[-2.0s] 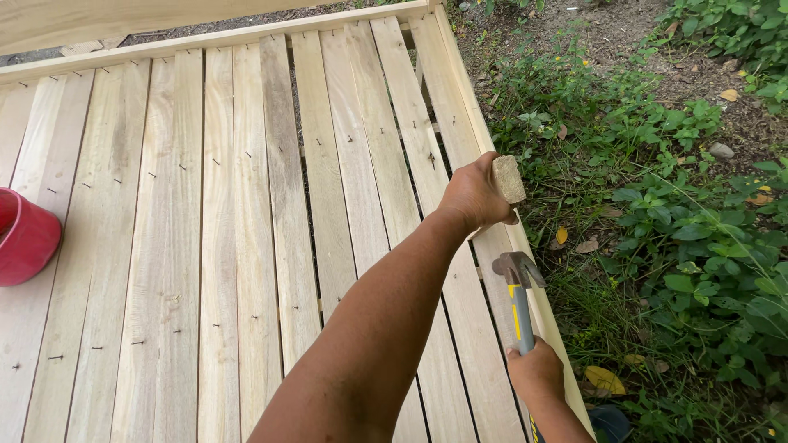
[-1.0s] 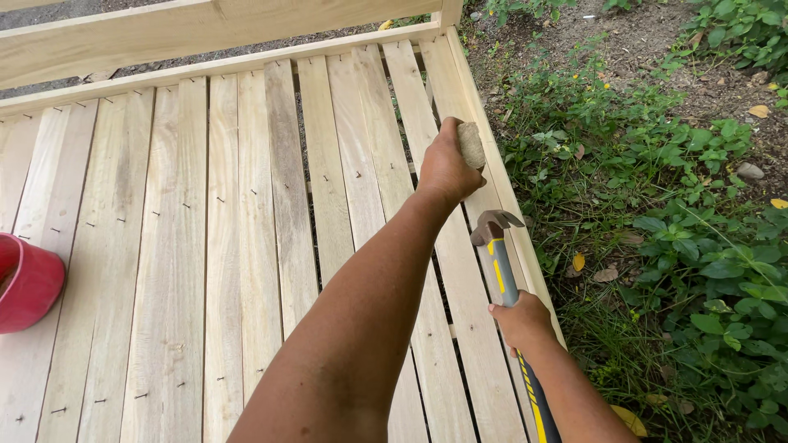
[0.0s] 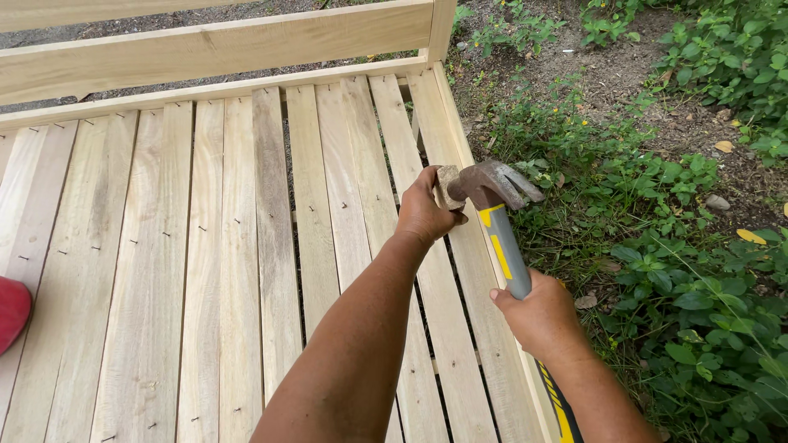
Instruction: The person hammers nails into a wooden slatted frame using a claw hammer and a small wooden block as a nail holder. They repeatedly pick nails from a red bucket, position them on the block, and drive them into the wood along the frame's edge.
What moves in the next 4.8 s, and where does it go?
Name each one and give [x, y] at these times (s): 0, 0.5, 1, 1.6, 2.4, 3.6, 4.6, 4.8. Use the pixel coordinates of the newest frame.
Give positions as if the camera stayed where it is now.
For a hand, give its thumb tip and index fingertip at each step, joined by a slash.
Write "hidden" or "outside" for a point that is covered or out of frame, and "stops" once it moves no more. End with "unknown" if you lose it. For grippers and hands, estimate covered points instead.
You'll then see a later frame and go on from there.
claw hammer with yellow and grey handle: [502, 246] [496, 245] [490, 247] [492, 255] [488, 277] [491, 281] [480, 272] [484, 259]
tapered wooden block: [448, 191] [441, 200] [441, 204] [446, 205] [480, 198] [482, 196] [451, 189] [449, 189]
left hand: [470, 218]/[448, 172] [468, 222]/[448, 178] [467, 227]/[446, 183] [467, 226]/[449, 178] [479, 222]/[466, 181] [480, 231]/[469, 187] [461, 217]/[447, 176] [461, 217]/[445, 176]
right hand: [490, 289]/[504, 297] [489, 286]/[503, 280] [481, 287]/[492, 286] [480, 300]/[491, 302] [479, 300]/[490, 303] [482, 299]/[489, 309] [470, 330]/[480, 335] [484, 321]/[493, 326]

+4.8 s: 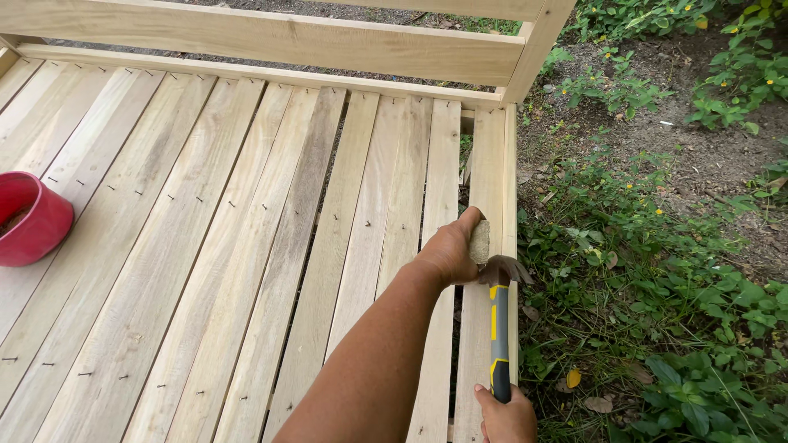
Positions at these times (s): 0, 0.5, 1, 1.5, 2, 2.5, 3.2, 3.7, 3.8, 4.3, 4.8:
claw hammer with yellow and grey handle: [499, 322] [536, 265] [540, 229] [506, 306] [521, 279] [514, 290] [529, 304] [508, 335] [504, 317] [505, 332] [502, 298]
tapered wooden block: [480, 242] [478, 240] [480, 240] [503, 241] [482, 231] stops
left hand: [483, 276]/[481, 228] [473, 272]/[482, 228] [477, 274]/[482, 227] [505, 276]/[494, 225] [483, 254]/[473, 225] [479, 253]/[468, 223] [483, 256]/[467, 220] [486, 258]/[466, 222] [491, 257]/[466, 224] [485, 261]/[467, 229] [493, 257]/[468, 224]
right hand: [477, 388]/[485, 398] [513, 316]/[524, 327] [515, 289]/[526, 303] [490, 340]/[499, 351] [501, 320]/[512, 335] [508, 335]/[519, 334] [525, 352]/[539, 353] [504, 380]/[506, 397] [499, 351]/[503, 364] [505, 389]/[515, 399] [498, 326]/[510, 335]

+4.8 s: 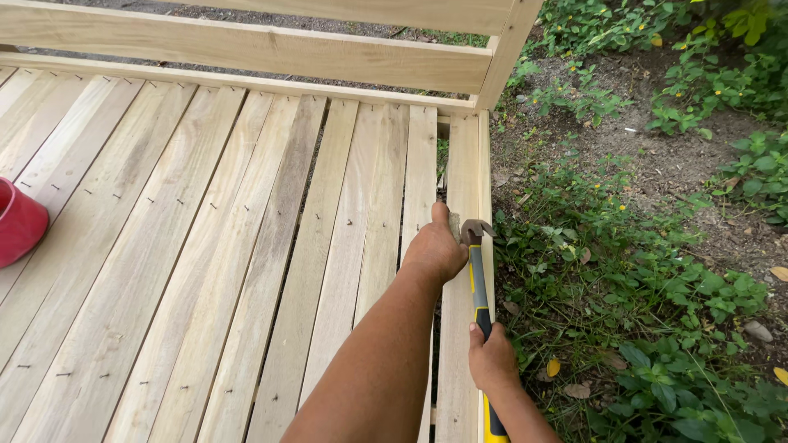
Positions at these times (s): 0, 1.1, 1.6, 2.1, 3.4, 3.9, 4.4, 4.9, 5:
claw hammer with yellow and grey handle: [479, 293] [495, 289] [496, 312] [498, 333] [532, 226] [502, 263] [493, 262] [484, 271] [480, 275]
right hand: [475, 319]/[488, 328] [493, 324]/[502, 336] [499, 348]/[508, 360] [500, 373]/[514, 384] [525, 276]/[523, 288] [512, 299]/[519, 309] [505, 293]/[507, 308] [483, 304]/[490, 324] [476, 304]/[481, 326]

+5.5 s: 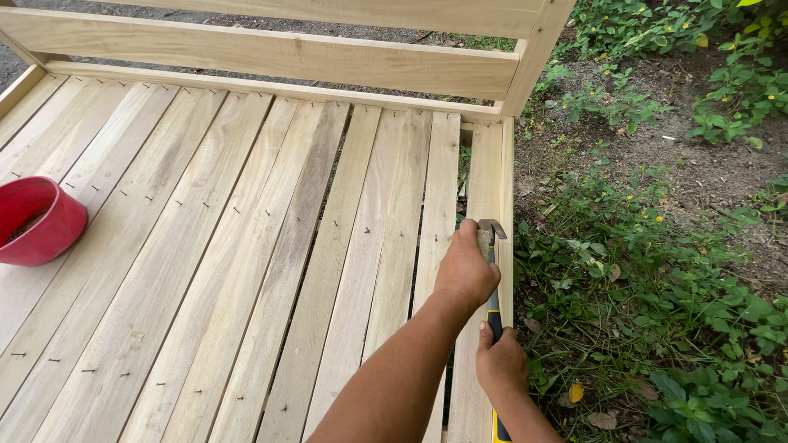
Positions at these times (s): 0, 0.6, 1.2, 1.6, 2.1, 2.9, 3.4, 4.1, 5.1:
claw hammer with yellow and grey handle: [494, 302] [496, 297] [495, 293] [503, 303] [504, 237] [508, 249] [509, 284] stops
tapered wooden block: [484, 244] [490, 223] [472, 225] [466, 247] [457, 278] [465, 283] [470, 285] [480, 303] [485, 314]
left hand: [488, 267]/[475, 236] [494, 241]/[478, 218] [486, 245]/[465, 216] [498, 251]/[453, 256] [497, 255]/[496, 252] [496, 256]/[494, 256] [502, 308]/[507, 304] [506, 315]/[474, 303] [507, 306]/[467, 285]
right hand: [484, 327]/[495, 344] [488, 325]/[493, 346] [488, 324]/[491, 346] [493, 319]/[495, 342] [497, 322]/[502, 334] [501, 322]/[502, 342] [502, 318]/[511, 332] [508, 320]/[502, 340] [507, 312]/[502, 335]

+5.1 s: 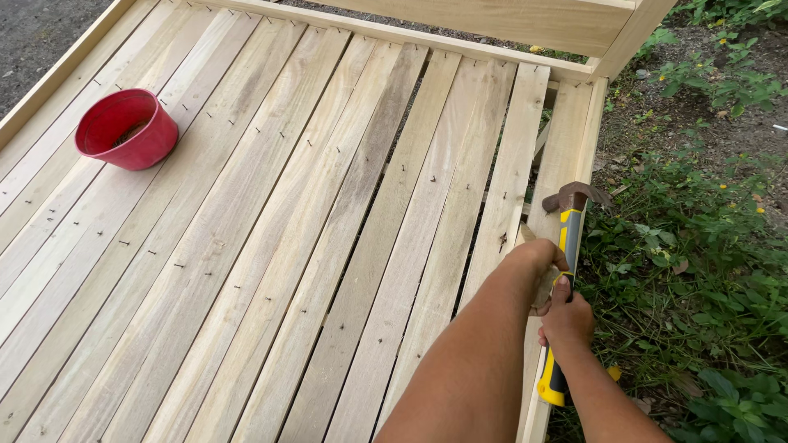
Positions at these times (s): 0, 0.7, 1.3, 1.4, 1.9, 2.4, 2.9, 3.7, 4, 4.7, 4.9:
claw hammer with yellow and grey handle: [569, 250] [567, 250] [562, 251] [564, 249] [564, 250] [563, 250] [557, 250] [523, 297] [508, 304] [486, 331] [491, 329]
tapered wooden block: [540, 277] [526, 280] [506, 290] [491, 273] [452, 260] [458, 267] [456, 273] [462, 256] hidden hidden hidden
left hand: [569, 271]/[525, 248] [558, 324]/[510, 304] [520, 303]/[507, 302] [505, 287]/[494, 287] [462, 280]/[456, 279] [474, 272]/[462, 273] [482, 246]/[477, 245] [472, 233]/[470, 218] [485, 245]/[485, 237] [502, 238]/[498, 220] [497, 224]/[500, 215]
right hand: [560, 282]/[550, 304] [559, 275]/[558, 302] [556, 278]/[548, 305] [556, 275]/[547, 305] [556, 275]/[545, 305] [555, 275]/[543, 305] [549, 276]/[543, 306] [520, 318]/[514, 355] [495, 328]/[484, 365] [462, 346]/[456, 375] [465, 347]/[458, 376]

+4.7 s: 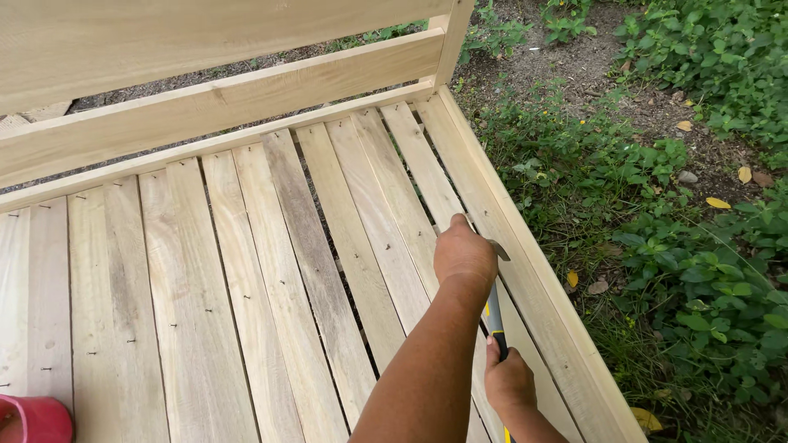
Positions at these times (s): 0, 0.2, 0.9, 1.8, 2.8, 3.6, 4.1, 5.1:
claw hammer with yellow and grey handle: [494, 314] [497, 310] [499, 268] [494, 241] [491, 236] [478, 231] [455, 232] [445, 228]
left hand: [485, 246]/[468, 234] [474, 239]/[467, 230] [472, 245]/[449, 228] [447, 254]/[430, 234] [455, 239]/[444, 227] [457, 245]/[444, 233] [473, 241]/[440, 236] [468, 252]/[443, 253]
right hand: [490, 340]/[499, 364] [493, 339]/[502, 363] [526, 291]/[541, 301] [520, 254]/[549, 262] [512, 241]/[541, 243] [496, 236]/[530, 234] [477, 225]/[483, 211] [458, 216]/[471, 193]

